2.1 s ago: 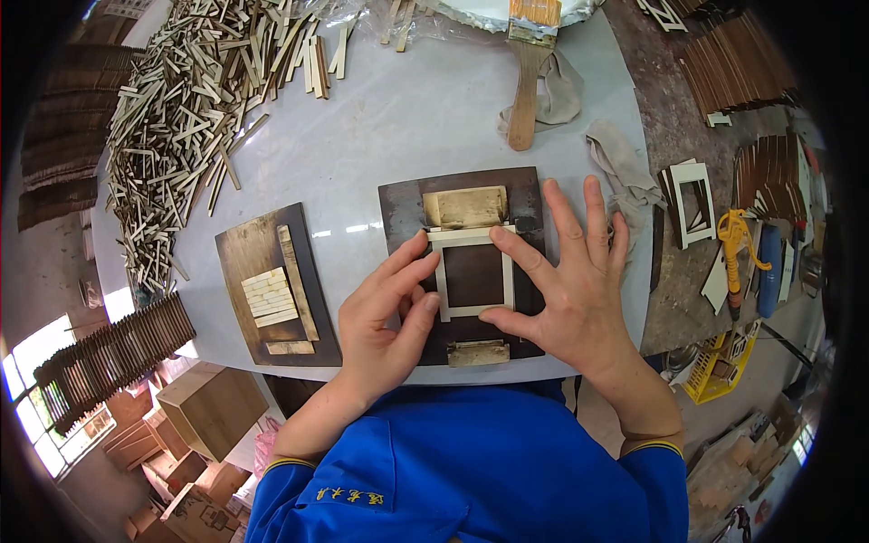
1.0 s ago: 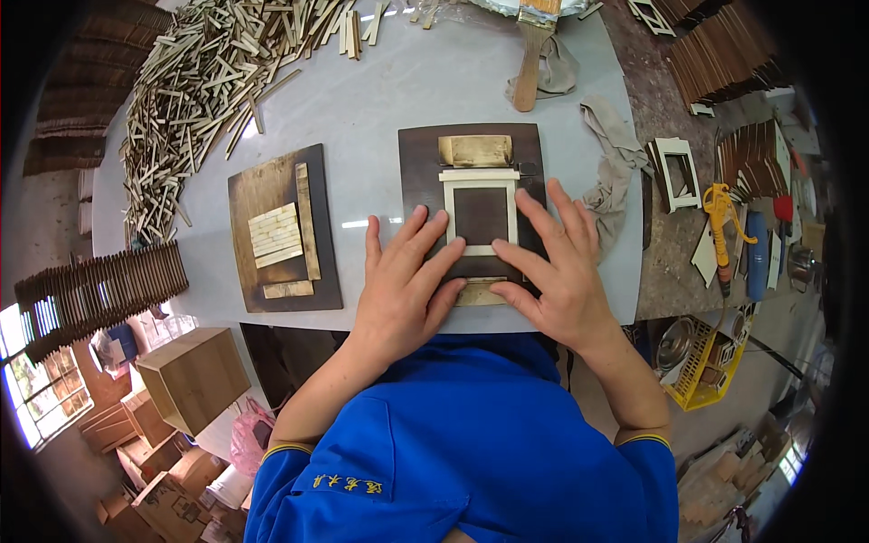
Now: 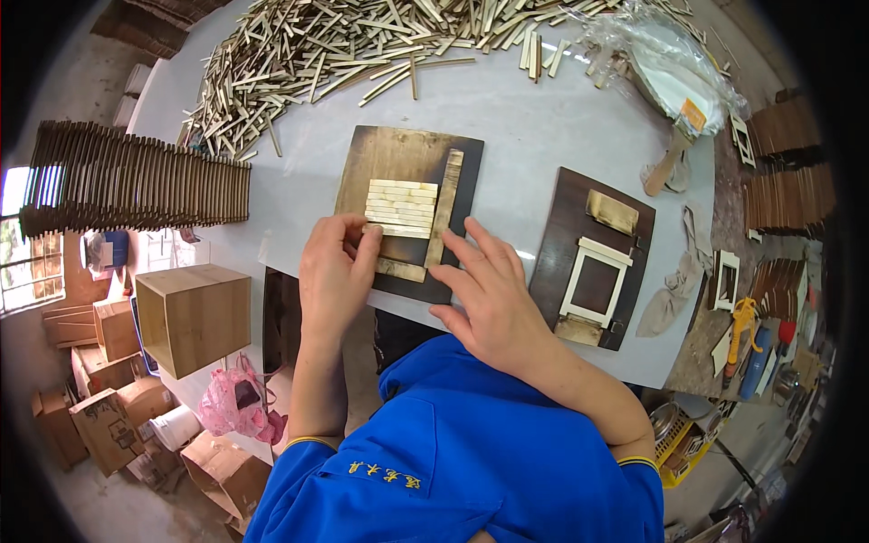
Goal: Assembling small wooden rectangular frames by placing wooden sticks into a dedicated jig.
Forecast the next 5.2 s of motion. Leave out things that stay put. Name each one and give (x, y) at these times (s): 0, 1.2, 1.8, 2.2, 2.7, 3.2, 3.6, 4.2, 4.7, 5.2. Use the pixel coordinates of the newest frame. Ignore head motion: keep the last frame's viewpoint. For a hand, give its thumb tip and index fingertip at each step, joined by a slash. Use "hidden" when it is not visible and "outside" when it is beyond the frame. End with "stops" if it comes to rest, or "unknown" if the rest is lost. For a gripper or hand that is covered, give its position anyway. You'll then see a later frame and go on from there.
thin wooden stick: (398, 232) (494, 277) (575, 307) (576, 311) (575, 311) (576, 312) (574, 311) (582, 314) (574, 308) (570, 308)
left hand: (372, 236)/(362, 230) (470, 312)/(479, 287) (535, 315)/(548, 309) (531, 304)/(546, 296) (532, 306)/(549, 298) (531, 338)/(549, 312) (545, 334)/(564, 302) (554, 282)/(579, 240) (578, 256)/(602, 225) (550, 268)/(534, 265)
right hand: (442, 308)/(438, 275) (498, 307)/(525, 243) (596, 304)/(625, 262) (588, 340)/(605, 312) (567, 337)/(577, 308) (577, 331)/(588, 308) (571, 340)/(586, 311) (611, 310)/(622, 278) (610, 272)/(607, 248) (597, 270)/(599, 246)

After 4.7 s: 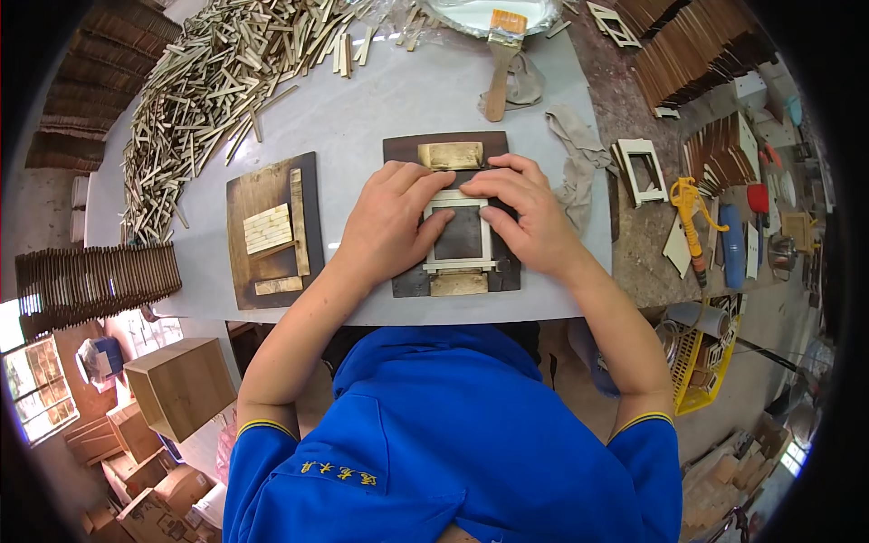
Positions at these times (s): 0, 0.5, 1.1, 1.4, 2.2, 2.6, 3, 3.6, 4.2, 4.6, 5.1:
rectangular wooden frame: (458, 232) (452, 233) (424, 220) (390, 210) (358, 210) (352, 207) (349, 201) (349, 196) (390, 228) (364, 219) (288, 200)
rectangular wooden frame: (642, 171) (642, 171) (642, 171) (642, 171) (641, 165) (638, 161) (476, 200) (459, 207) stops
thin wooden stick: (459, 265) (456, 266) (429, 255) (399, 245) (371, 249) (367, 243) (358, 236) (356, 234) (395, 266) (372, 259) (302, 242)
grey cloth rag: (578, 160) (578, 160) (578, 160) (570, 172) (582, 184) stops
left hand: (443, 214)/(449, 175) (418, 236)/(400, 239) (398, 217)/(385, 230) (363, 209)/(351, 223) (325, 215)/(312, 231) (320, 213)/(308, 231) (325, 201)/(313, 215) (323, 194)/(311, 211) (347, 226)/(335, 244) (326, 225)/(314, 242) (252, 212)/(241, 232)
right hand: (487, 215)/(469, 194) (474, 219)/(461, 196) (511, 176)/(511, 163) (568, 163)/(569, 147) (633, 182)/(638, 177) (618, 187)/(622, 183) (452, 229)/(462, 233) (418, 236)/(434, 235) (438, 243)/(444, 236) (441, 239)/(451, 230) (443, 238)/(451, 229)

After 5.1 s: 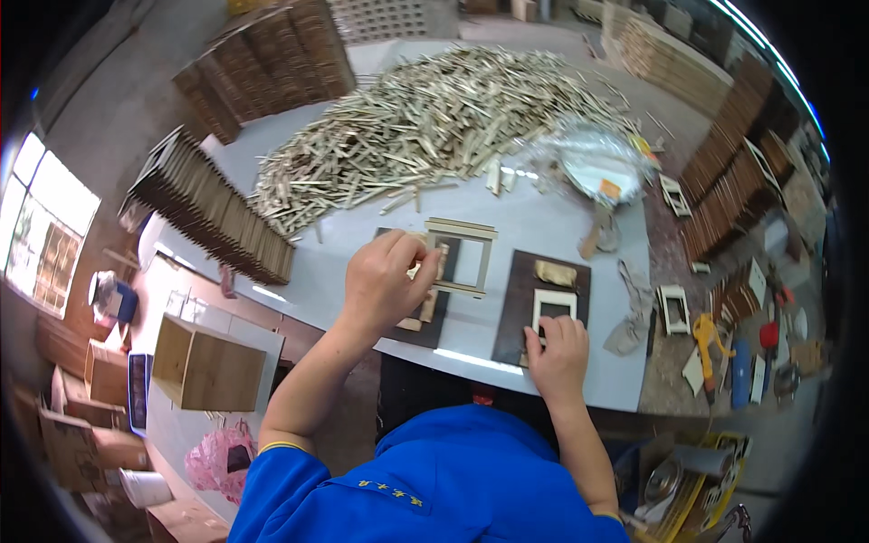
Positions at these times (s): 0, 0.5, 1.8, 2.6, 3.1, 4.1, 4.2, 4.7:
rectangular wooden frame: (458, 258) (211, 106) (171, 153) hidden hidden hidden hidden hidden
thin wooden stick: (458, 289) (215, 145) hidden hidden hidden hidden hidden hidden
thin wooden stick: hidden hidden hidden (413, 268) (416, 268) (544, 321) (544, 319) (552, 298)
left hand: (430, 252)/(417, 261) (175, 118)/(164, 140) (139, 126)/(129, 139) (384, 263)/(385, 253) (390, 273)/(390, 267) (519, 331)/(528, 319) (520, 327)/(529, 315) (521, 305)/(529, 294)
right hand: (531, 333)/(541, 326) (539, 336)/(547, 328) (539, 331)/(546, 325) (572, 349)/(574, 334) (563, 356)/(569, 343) (547, 344)/(560, 333) (547, 346)/(559, 332) (549, 347)/(567, 309)

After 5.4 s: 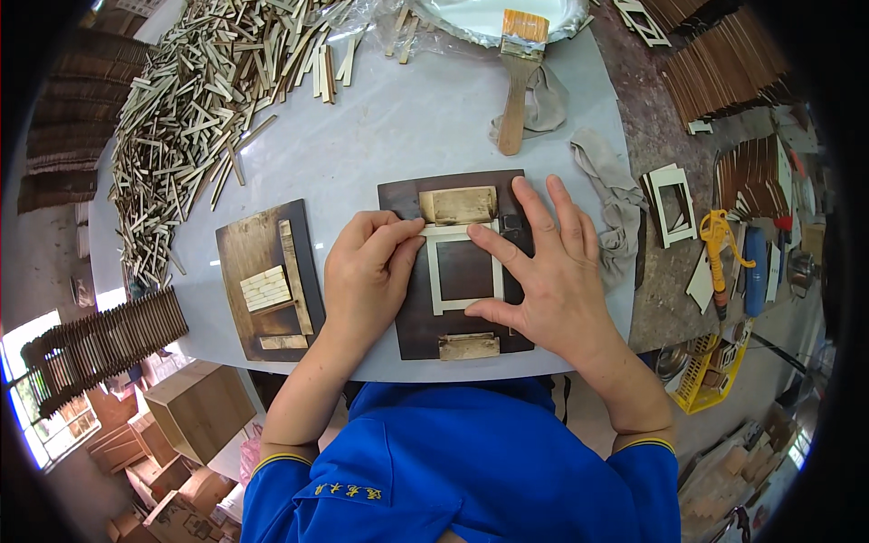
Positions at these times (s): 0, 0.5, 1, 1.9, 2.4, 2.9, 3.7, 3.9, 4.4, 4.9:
rectangular wooden frame: (464, 269) (465, 269) (466, 266) (467, 263) (467, 293) stops
thin wooden stick: (460, 229) (455, 229) (464, 228) (465, 224) (465, 253) stops
thin wooden stick: hidden hidden hidden hidden hidden (285, 298) (338, 321) (376, 329) (444, 324) (463, 317)
left hand: (411, 246)/(416, 228) (403, 278)/(407, 245) (439, 288)/(437, 240) (447, 322)/(448, 279) (330, 327)/(311, 300) (272, 318)/(261, 308) (312, 334)/(322, 317) (347, 344)/(361, 326) (415, 347)/(424, 328) (427, 329)/(430, 318)
right hand: (479, 304)/(477, 232) (475, 306)/(484, 232) (477, 305)/(492, 231) (482, 334)/(488, 283) (471, 343)/(472, 318) (342, 361)/(313, 329) (375, 336)/(349, 308) (409, 332)/(388, 301) (469, 329)/(463, 295) (494, 329)/(488, 307)

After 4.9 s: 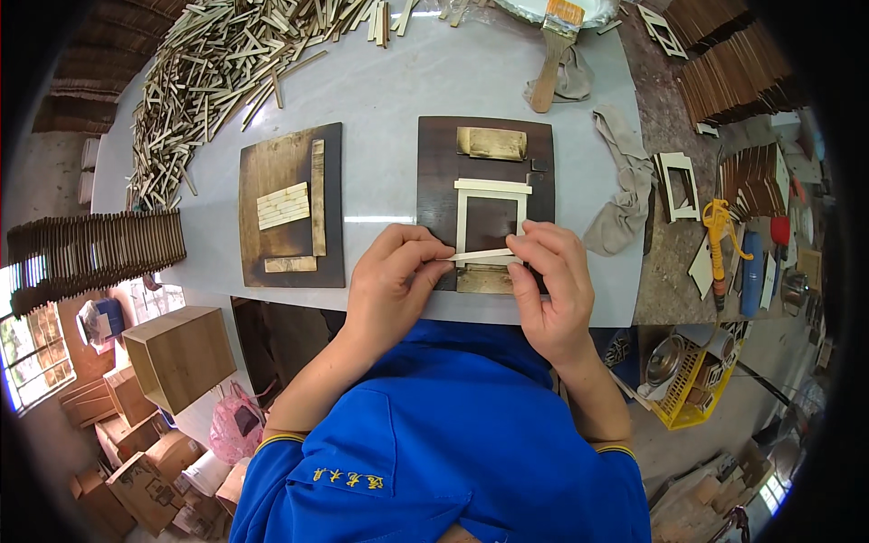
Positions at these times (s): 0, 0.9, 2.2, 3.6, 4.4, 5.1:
rectangular wooden frame: (490, 224) (490, 224) (490, 224) (489, 223) (457, 181) (409, 190)
rectangular wooden frame: (679, 186) (679, 186) (679, 186) (679, 186) (678, 186) (686, 170)
thin wooden stick: (493, 186) (493, 186) (493, 186) (488, 184) (460, 140) (417, 155)
thin wooden stick: (482, 254) (486, 259) (487, 263) (489, 258) (455, 226) (400, 219)
left hand: (442, 266)/(447, 254) (440, 270)/(449, 255) (465, 293)/(469, 247) (453, 213)/(433, 217) (412, 168)/(394, 180) (394, 194)/(377, 222)
right hand: (512, 268)/(510, 241) (493, 282)/(488, 256) (503, 281)/(509, 251) (513, 212)/(504, 191) (672, 200)/(684, 180) (669, 199)/(677, 181)

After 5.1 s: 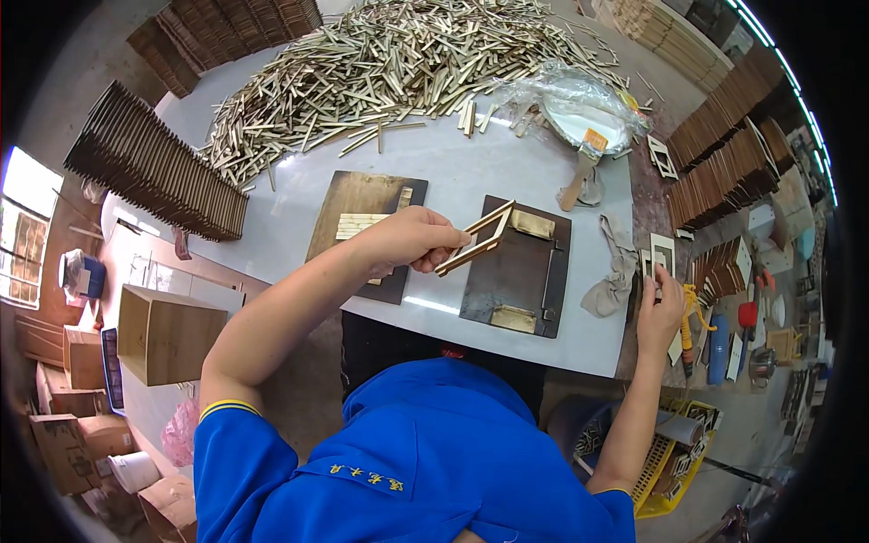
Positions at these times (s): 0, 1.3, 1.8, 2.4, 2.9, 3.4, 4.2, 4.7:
rectangular wooden frame: (477, 239) (104, 108) (113, 108) (88, 123) hidden hidden hidden hidden
rectangular wooden frame: (663, 259) (521, 257) (521, 257) (522, 258) (520, 257) (520, 258) (515, 266) (520, 268)
thin wooden stick: (489, 216) (109, 82) (119, 86) (95, 102) hidden hidden hidden hidden
thin wooden stick: (467, 257) (73, 145) (82, 141) (79, 145) hidden hidden hidden hidden
thin wooden stick: hidden hidden hidden hidden (371, 220) (374, 226) (491, 284) (500, 280)
left hand: (463, 240)/(446, 257) (88, 120)/(79, 139) (95, 123)/(90, 137) (271, 185)/(275, 175) (328, 211)/(329, 204) (345, 229)/(348, 218) (456, 282)/(469, 269) (482, 288)/(492, 275)
right hand: (648, 283)/(656, 269) (504, 288)/(501, 276) unknown

